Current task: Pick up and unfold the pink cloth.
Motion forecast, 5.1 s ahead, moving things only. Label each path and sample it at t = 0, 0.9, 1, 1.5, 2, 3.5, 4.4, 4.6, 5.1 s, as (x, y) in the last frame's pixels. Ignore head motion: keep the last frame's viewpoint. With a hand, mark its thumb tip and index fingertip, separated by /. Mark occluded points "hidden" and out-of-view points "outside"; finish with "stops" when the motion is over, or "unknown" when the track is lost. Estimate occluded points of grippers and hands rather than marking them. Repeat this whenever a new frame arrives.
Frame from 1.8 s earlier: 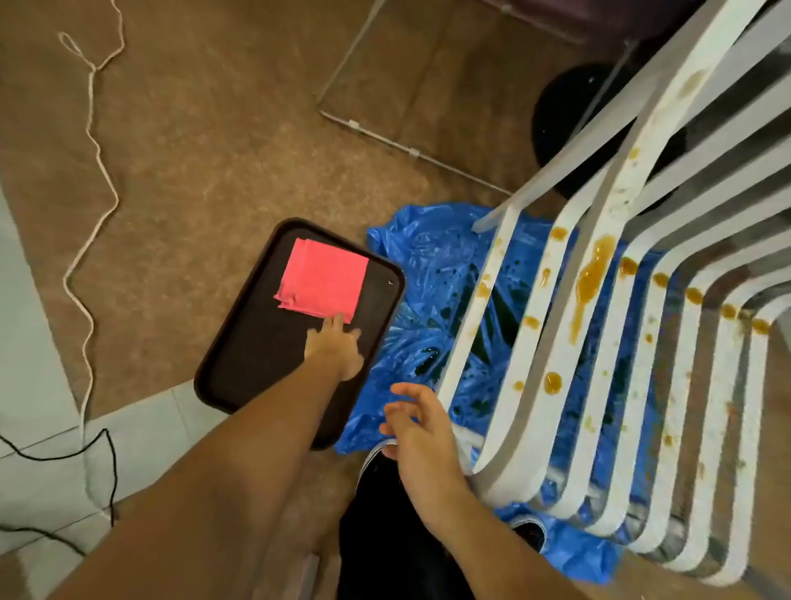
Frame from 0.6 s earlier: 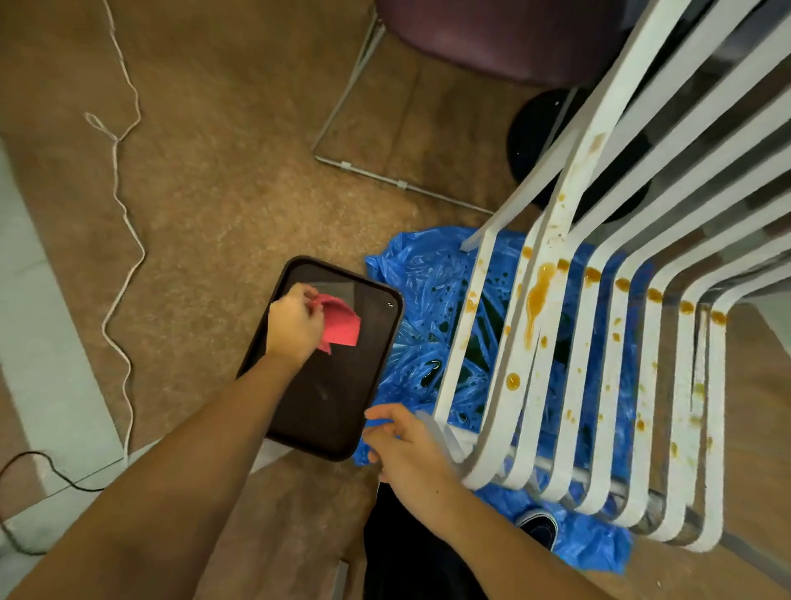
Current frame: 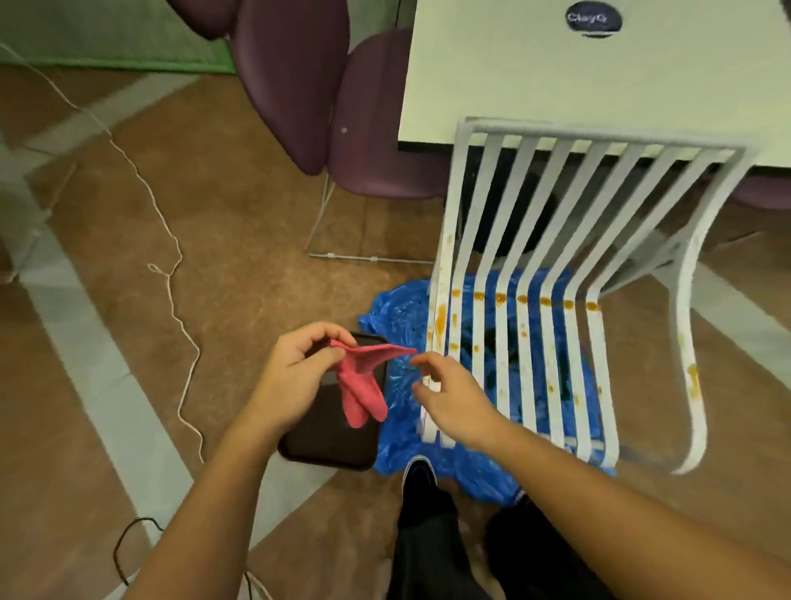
pink cloth: (362, 380) (581, 385) (577, 421) (575, 364) (574, 355) (530, 371) (503, 387) (552, 372) (701, 306)
left hand: (341, 354)/(358, 347) (520, 256)/(545, 248) (494, 314)/(507, 323) (484, 282)/(538, 355) (582, 299)/(569, 295) (466, 316)/(503, 335) (445, 325)/(456, 338) (527, 344)/(524, 337) (737, 277)/(700, 256)
right hand: (414, 384)/(406, 367) (626, 336)/(605, 355) (631, 321)/(606, 319) (618, 345)/(582, 310) (663, 327)/(604, 287) (588, 301)/(522, 333) (556, 385)/(535, 350) (606, 343)/(565, 319) outside/(677, 254)

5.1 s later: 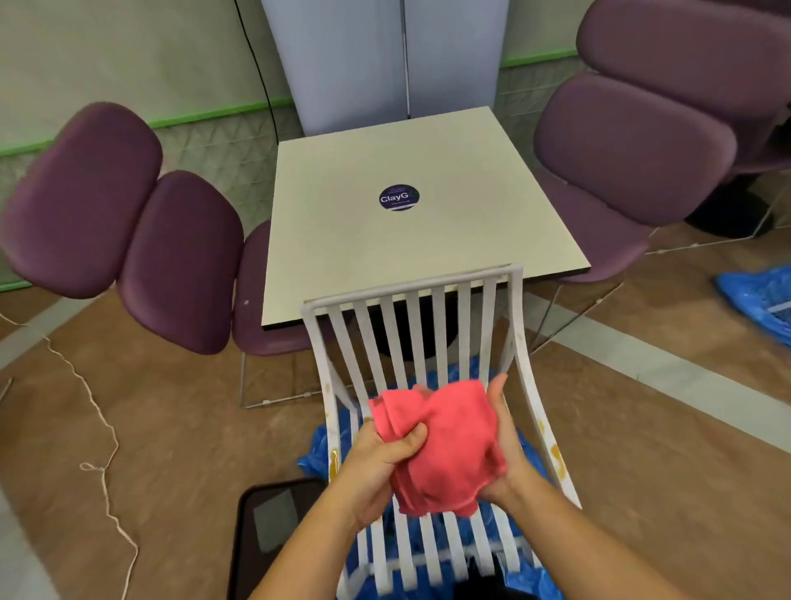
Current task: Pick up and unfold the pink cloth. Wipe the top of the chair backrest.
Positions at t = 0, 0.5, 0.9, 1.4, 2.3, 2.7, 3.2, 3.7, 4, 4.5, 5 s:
pink cloth: (442, 445) (479, 397) (546, 307) (520, 267) (457, 275) (512, 261) (481, 273) (532, 267) (503, 269) (490, 272) (513, 269)
left hand: (429, 433)/(424, 410) (470, 380)/(457, 371) (444, 330)/(435, 342) (414, 283)/(408, 284) stops
right hand: (492, 372)/(419, 407) (475, 373)/(465, 384) (563, 281)/(543, 293) (505, 245)/(506, 262) (421, 268)/(435, 287) (481, 251)/(494, 279) (443, 278)/(450, 279) (508, 263)/(513, 264) (464, 271)/(474, 275) (457, 276)/(454, 267) (476, 274)/(489, 274)

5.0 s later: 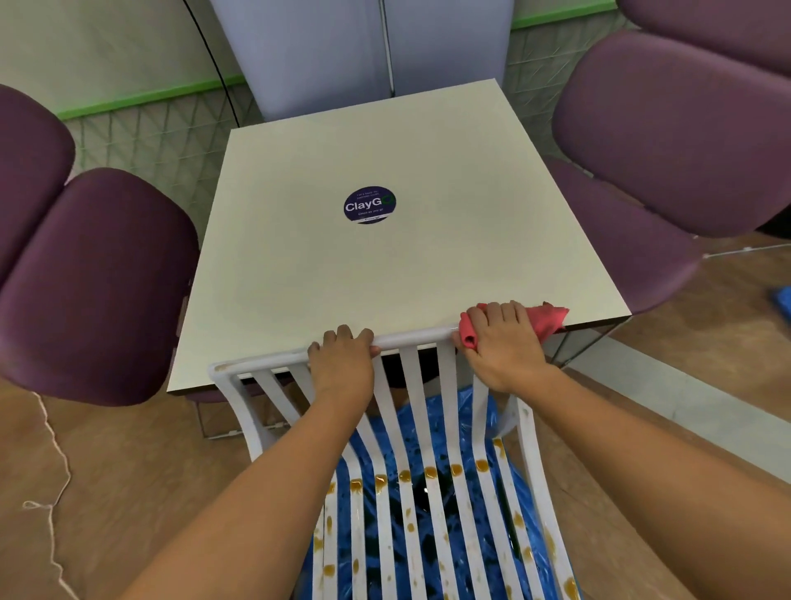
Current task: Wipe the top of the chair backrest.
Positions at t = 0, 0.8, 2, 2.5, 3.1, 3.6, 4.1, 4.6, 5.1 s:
pink cloth: (515, 324) (398, 343) (309, 359) (287, 360) (236, 378) (267, 475) (242, 477) (148, 409) (236, 375)
left hand: (366, 342)/(362, 341) (297, 382)/(301, 368) (224, 386)/(225, 369) (223, 384)/(223, 366) (206, 427)/(212, 386) (200, 465)/(211, 456) (178, 446)/(256, 445) (139, 404)/(148, 385) (270, 393)/(242, 350)
right hand: (460, 332)/(480, 325) (334, 358)/(361, 333) (245, 373)/(275, 340) (236, 375)/(249, 339) (215, 424)/(205, 383) (244, 435)/(254, 442) (234, 424)/(239, 435) (289, 343)/(310, 323) (300, 349)/(322, 344)

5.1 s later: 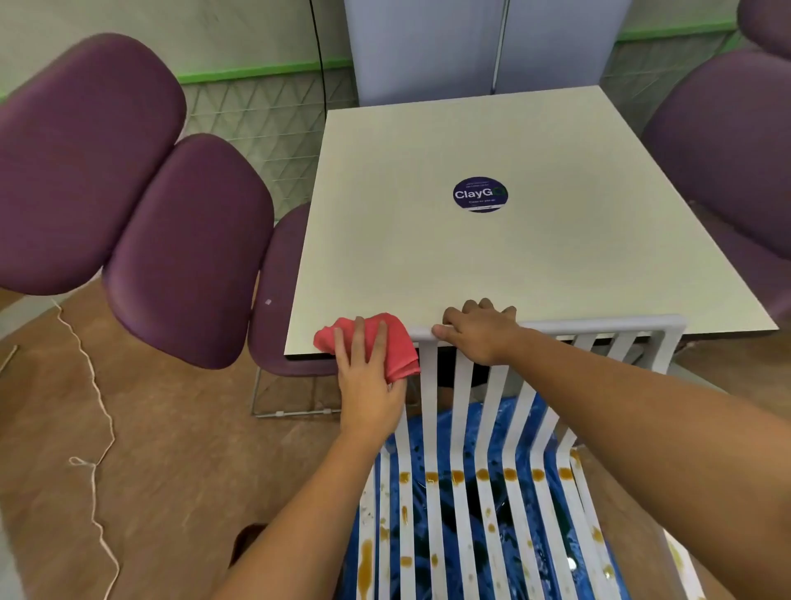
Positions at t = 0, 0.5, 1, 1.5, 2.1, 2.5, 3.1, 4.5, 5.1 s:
pink cloth: (371, 344) (372, 344) (372, 351) (377, 408) (374, 421) (357, 360) (384, 344) (578, 347) (623, 341)
left hand: (402, 366)/(379, 319) (386, 328)/(385, 323) (354, 340)/(340, 328) (355, 390)/(345, 385) (354, 393)/(354, 391) (346, 347)/(344, 345) (411, 333)/(410, 321) (581, 347)/(595, 327) (519, 332)/(484, 341)
right hand: (438, 325)/(449, 325) (441, 325)/(446, 323) (440, 323)/(447, 324) (444, 324)/(451, 325) (441, 324)/(450, 331) (441, 322)/(449, 332) (456, 318)/(449, 305) (597, 307)/(583, 284) (639, 331)/(638, 313)

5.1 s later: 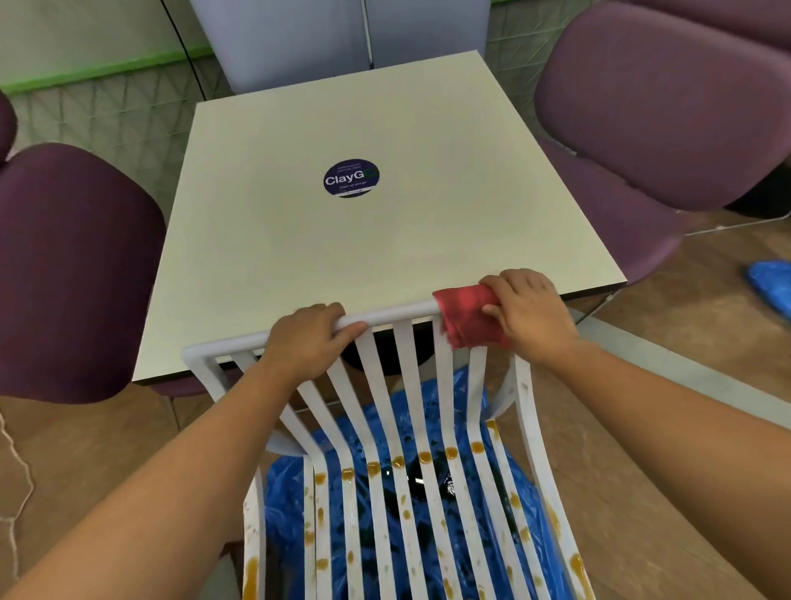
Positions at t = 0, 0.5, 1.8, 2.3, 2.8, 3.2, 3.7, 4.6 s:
pink cloth: (477, 314) (503, 300) (511, 404) (509, 331) (527, 456) (527, 455) (533, 478) (522, 448)
left hand: (363, 322)/(336, 335) (375, 321)/(319, 330) (373, 322)/(318, 336) (373, 321)/(321, 339) (374, 321)/(318, 332) stops
right hand: (487, 303)/(490, 283) (483, 318)/(476, 275) (509, 388)/(514, 390) (506, 316)/(514, 319) (515, 423)/(526, 438) (514, 416)/(536, 417) (521, 446)/(533, 459) (518, 429)/(524, 437)

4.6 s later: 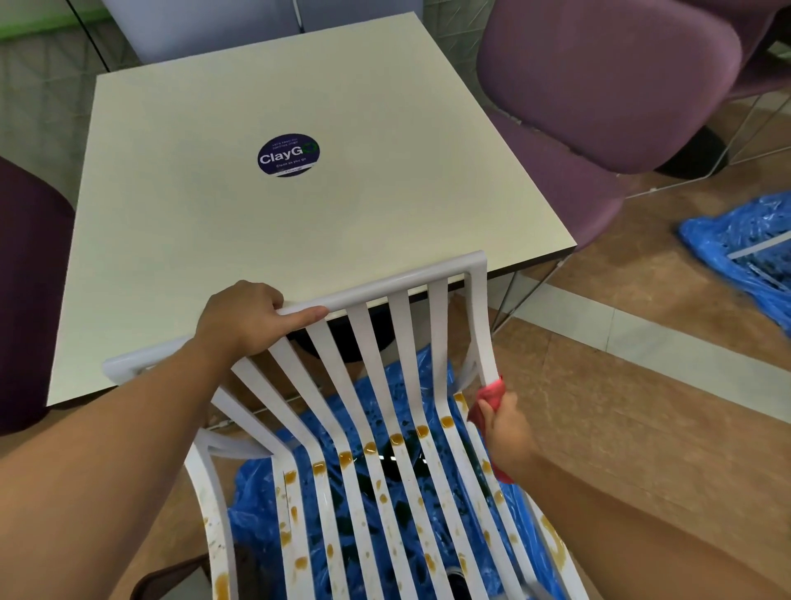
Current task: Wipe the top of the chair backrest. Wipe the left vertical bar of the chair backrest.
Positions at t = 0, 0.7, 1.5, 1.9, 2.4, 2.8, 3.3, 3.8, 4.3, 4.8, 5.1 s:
pink cloth: (489, 421) (492, 406) (227, 498) (133, 455) (156, 360) (141, 368) (174, 463) (210, 540) (213, 591) (214, 578) (214, 556)
left hand: (321, 309)/(263, 326) (309, 318)/(274, 328) (218, 472)/(236, 458) (129, 438)/(128, 418) (129, 384)/(161, 337) (128, 404)/(126, 356) (179, 467)/(172, 436) (200, 547)/(203, 519) outside/(219, 569) outside/(220, 572) (213, 585)/(221, 545)
right hand: (484, 402)/(491, 409) (497, 378)/(487, 377) (243, 470)/(246, 438) (236, 392)/(237, 341) (237, 352)/(275, 295) (241, 356)/(275, 293) (244, 359)/(277, 293) stops

